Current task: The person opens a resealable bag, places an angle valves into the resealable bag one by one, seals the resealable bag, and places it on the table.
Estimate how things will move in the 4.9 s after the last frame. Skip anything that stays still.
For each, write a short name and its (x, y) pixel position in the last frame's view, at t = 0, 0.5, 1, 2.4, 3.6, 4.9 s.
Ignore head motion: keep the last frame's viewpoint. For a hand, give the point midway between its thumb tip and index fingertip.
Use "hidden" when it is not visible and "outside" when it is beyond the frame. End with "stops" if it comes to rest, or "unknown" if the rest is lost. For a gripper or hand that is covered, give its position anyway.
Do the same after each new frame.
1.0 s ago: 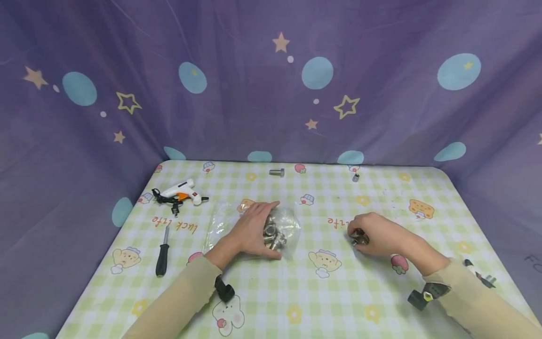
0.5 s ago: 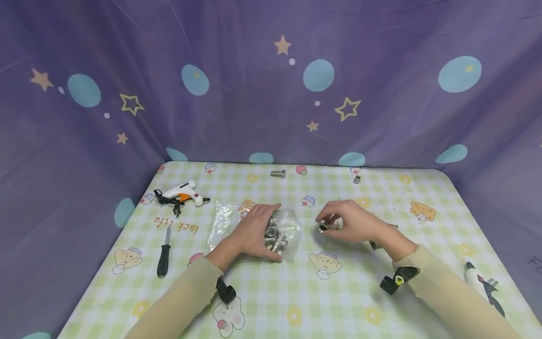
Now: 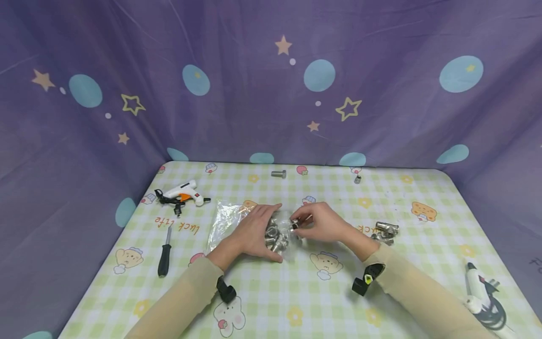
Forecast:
metal angle valve: (387, 228) (387, 228) (387, 228) (387, 228) (382, 223) (303, 217)
right hand: (286, 226) (277, 227) (280, 233) (371, 214) (372, 220) (293, 217)

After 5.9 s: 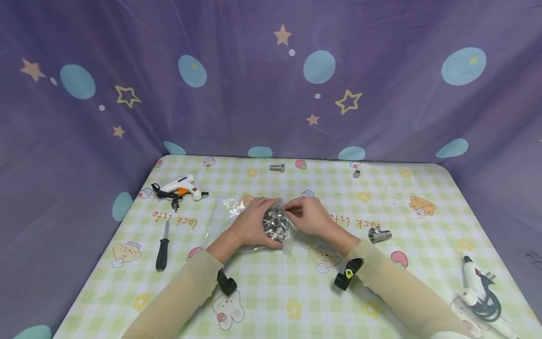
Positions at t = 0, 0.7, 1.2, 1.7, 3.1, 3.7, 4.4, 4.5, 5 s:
metal angle valve: (379, 234) (379, 234) (379, 234) (379, 229) (346, 214) (312, 213) (293, 218) (292, 218) (285, 218)
right hand: (278, 211) (282, 214) (320, 211) (364, 233) (336, 213) (307, 215) (288, 224) (286, 224) (277, 224)

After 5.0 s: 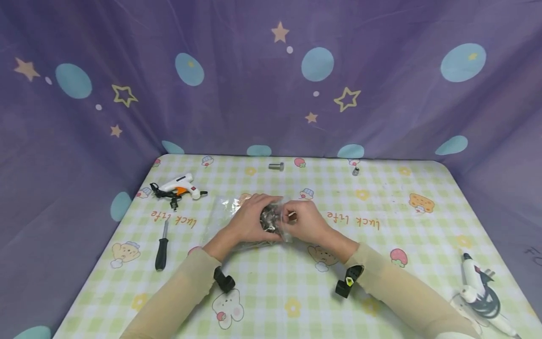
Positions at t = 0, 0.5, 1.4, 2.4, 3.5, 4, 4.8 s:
clear resealable plastic bag: (261, 221) (262, 221) (264, 222) (262, 224) (263, 225) (270, 224) (283, 212)
left hand: (276, 218) (277, 218) (278, 219) (286, 193) (286, 196) (283, 190) (272, 169)
right hand: (276, 223) (277, 218) (283, 243) (288, 250) (292, 256) (299, 251) (322, 199)

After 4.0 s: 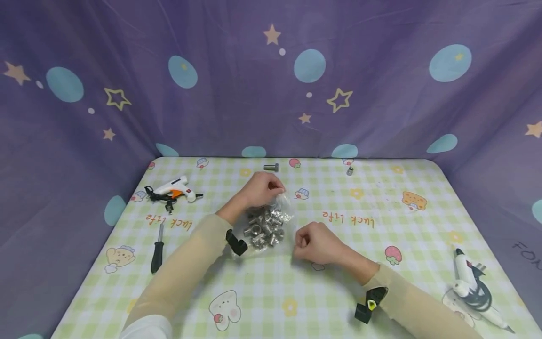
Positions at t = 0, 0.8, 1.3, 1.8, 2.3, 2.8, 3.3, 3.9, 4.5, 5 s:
clear resealable plastic bag: (266, 224) (278, 212) (295, 197) (295, 199) (294, 203) stops
left hand: (278, 190) (267, 169) (254, 167) (254, 177) (256, 180) (260, 179) (260, 181) (263, 180) (271, 180) (273, 180)
right hand: (295, 251) (316, 199) (333, 169) (334, 173) (333, 179) (313, 172) (266, 176) (268, 180) (276, 179) (278, 180)

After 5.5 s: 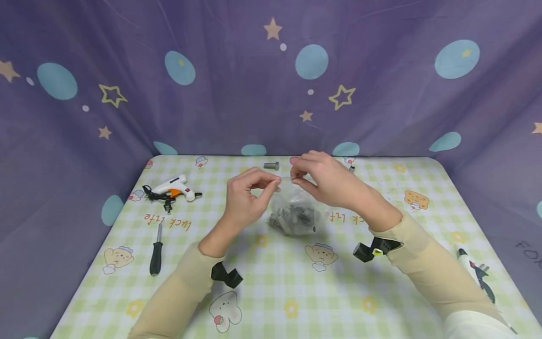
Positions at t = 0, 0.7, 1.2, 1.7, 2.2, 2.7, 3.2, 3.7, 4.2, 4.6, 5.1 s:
left hand: (273, 180) (276, 177) (288, 179) (280, 182) (279, 181) (278, 182) (278, 182) (278, 183) (275, 182) (272, 182) (271, 181)
right hand: (287, 182) (296, 176) (298, 177) (300, 180) (307, 179) (312, 178) (319, 179) (323, 179) (330, 180) (334, 181) (337, 182)

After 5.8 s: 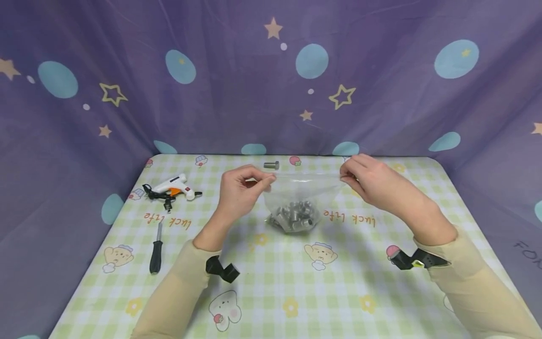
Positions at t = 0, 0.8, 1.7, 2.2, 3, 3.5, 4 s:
clear resealable plastic bag: (298, 202) (299, 200) (296, 184) (297, 185) (297, 202) (297, 205) (302, 206)
left hand: (267, 181) (273, 199) (276, 184) (275, 199) (276, 205) (276, 209) (285, 220)
right hand: (337, 179) (335, 171) (312, 200) (307, 204) (313, 202) (312, 210) (308, 223)

